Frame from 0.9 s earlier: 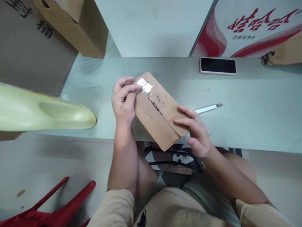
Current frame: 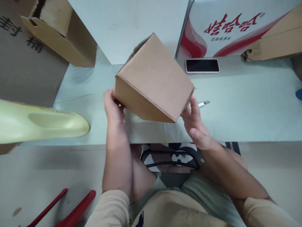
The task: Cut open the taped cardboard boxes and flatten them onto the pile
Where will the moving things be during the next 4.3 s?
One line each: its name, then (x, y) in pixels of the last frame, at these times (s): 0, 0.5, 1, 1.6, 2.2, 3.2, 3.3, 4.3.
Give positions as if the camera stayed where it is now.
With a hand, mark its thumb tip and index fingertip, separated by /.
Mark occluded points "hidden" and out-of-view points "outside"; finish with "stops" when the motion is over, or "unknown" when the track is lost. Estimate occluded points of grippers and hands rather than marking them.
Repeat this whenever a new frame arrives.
small taped cardboard box: (152, 81) (181, 71) (166, 95) (167, 98) (178, 104) stops
white utility knife: (203, 104) (203, 104) (203, 104) (195, 107) (234, 109) (242, 126) (236, 129) (214, 135)
left hand: (110, 80)/(126, 91) (151, 90)/(155, 102) (136, 91)/(134, 94) (161, 105)/(165, 98) (171, 111)/(175, 106) (170, 111)/(172, 104) (169, 112)/(171, 102) (169, 111)/(172, 107)
right hand: (187, 133)/(189, 96) (189, 120)/(190, 97) (184, 117)/(182, 117) (192, 110)/(189, 108) (238, 100)/(237, 106) (221, 116)/(212, 117) (216, 119)/(211, 116) (200, 128)/(200, 125)

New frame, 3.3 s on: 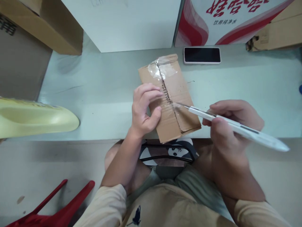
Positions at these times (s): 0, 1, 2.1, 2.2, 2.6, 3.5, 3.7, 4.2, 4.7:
small taped cardboard box: (170, 99) (169, 99) (169, 99) (169, 99) (169, 99) (169, 100) (172, 105) (180, 129) (180, 129)
white utility knife: (232, 126) (210, 131) (218, 134) (220, 135) (219, 134) (214, 106) (210, 111) (205, 119) (209, 124)
left hand: (160, 108)/(163, 97) (160, 106)/(164, 103) (160, 106)/(165, 103) (160, 106)/(164, 103) (159, 106)/(164, 103) (150, 96)/(142, 73) (152, 98)/(145, 77) (167, 106)/(165, 93) (166, 105)/(165, 93)
right hand: (210, 118)/(206, 114) (193, 127)/(192, 124) (199, 127)/(196, 126) (200, 128)/(195, 127) (198, 128)/(194, 130) (199, 106)/(202, 98) (198, 114)/(198, 106) (189, 121)/(189, 121) (193, 124)/(187, 110)

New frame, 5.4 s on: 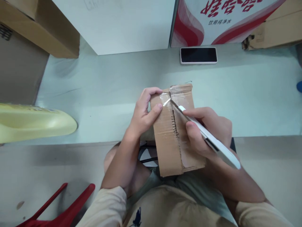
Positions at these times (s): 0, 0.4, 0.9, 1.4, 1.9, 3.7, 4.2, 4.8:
small taped cardboard box: (177, 130) (177, 131) (177, 131) (177, 131) (174, 136) hidden (139, 113) (161, 88)
white utility knife: (205, 134) (206, 136) (201, 137) (214, 147) (212, 151) (184, 99) (203, 111) hidden
left hand: (163, 106)/(162, 95) (163, 106)/(164, 95) (163, 107)/(163, 95) (163, 106)/(162, 96) (151, 104)/(149, 103) unknown
right hand: (184, 122)/(180, 119) (185, 122)/(181, 119) (180, 121)/(180, 121) (187, 127)/(184, 130) (186, 131)/(182, 135) (186, 103)/(184, 109) (189, 124)/(170, 116) (190, 109)/(198, 97)

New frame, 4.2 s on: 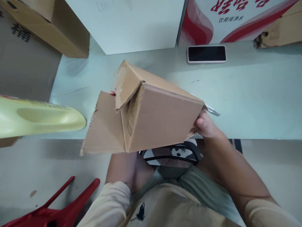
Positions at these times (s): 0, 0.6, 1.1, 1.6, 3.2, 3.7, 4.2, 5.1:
small taped cardboard box: (146, 110) (169, 87) (184, 71) (191, 74) (172, 96) (171, 96) (173, 115) (154, 75)
right hand: (196, 122)/(177, 115) (197, 108)/(206, 96) (194, 98)/(207, 90) (192, 99)/(198, 92) (224, 96)/(211, 96) (231, 106)/(207, 109) (243, 96)/(213, 90) (206, 92)/(205, 101)

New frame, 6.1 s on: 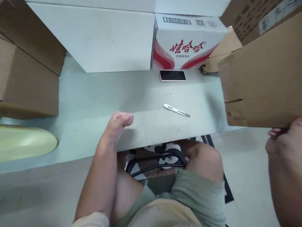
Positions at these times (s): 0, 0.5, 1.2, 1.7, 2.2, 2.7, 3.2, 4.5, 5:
small taped cardboard box: (264, 79) (245, 37) (203, 65) stops
small taped cardboard box: (26, 82) (26, 82) (26, 82) (26, 82) (54, 78) (132, 119) (122, 124) (130, 115) (110, 101)
left hand: (133, 113)/(119, 125) (144, 118)/(126, 122) (111, 112)/(100, 127) (46, 119)/(43, 141) outside (106, 111)/(99, 112) (83, 111)/(69, 99) (94, 109)/(98, 102) unknown
right hand: outside/(299, 125) (237, 64)/(241, 61) (177, 85)/(178, 78) outside (83, 93)/(70, 95) (174, 127)/(162, 127) (151, 134)/(155, 116) (160, 122)/(149, 111) (155, 148)/(151, 109)

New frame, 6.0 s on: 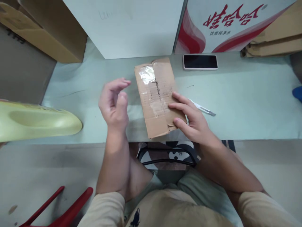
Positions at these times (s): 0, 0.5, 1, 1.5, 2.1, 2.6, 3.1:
white utility knife: (203, 108) (203, 108) (208, 91) (211, 107) (190, 110) (189, 110) (187, 110)
left hand: (130, 92)/(133, 90) (144, 103)/(149, 97) (143, 103)/(150, 98) (144, 101)/(152, 97) stops
right hand: (172, 121)/(166, 107) (191, 104)/(188, 97) (203, 97)/(205, 94) (199, 104)/(198, 98) (189, 111)/(190, 110) (187, 109)/(189, 108) (183, 110)/(185, 110)

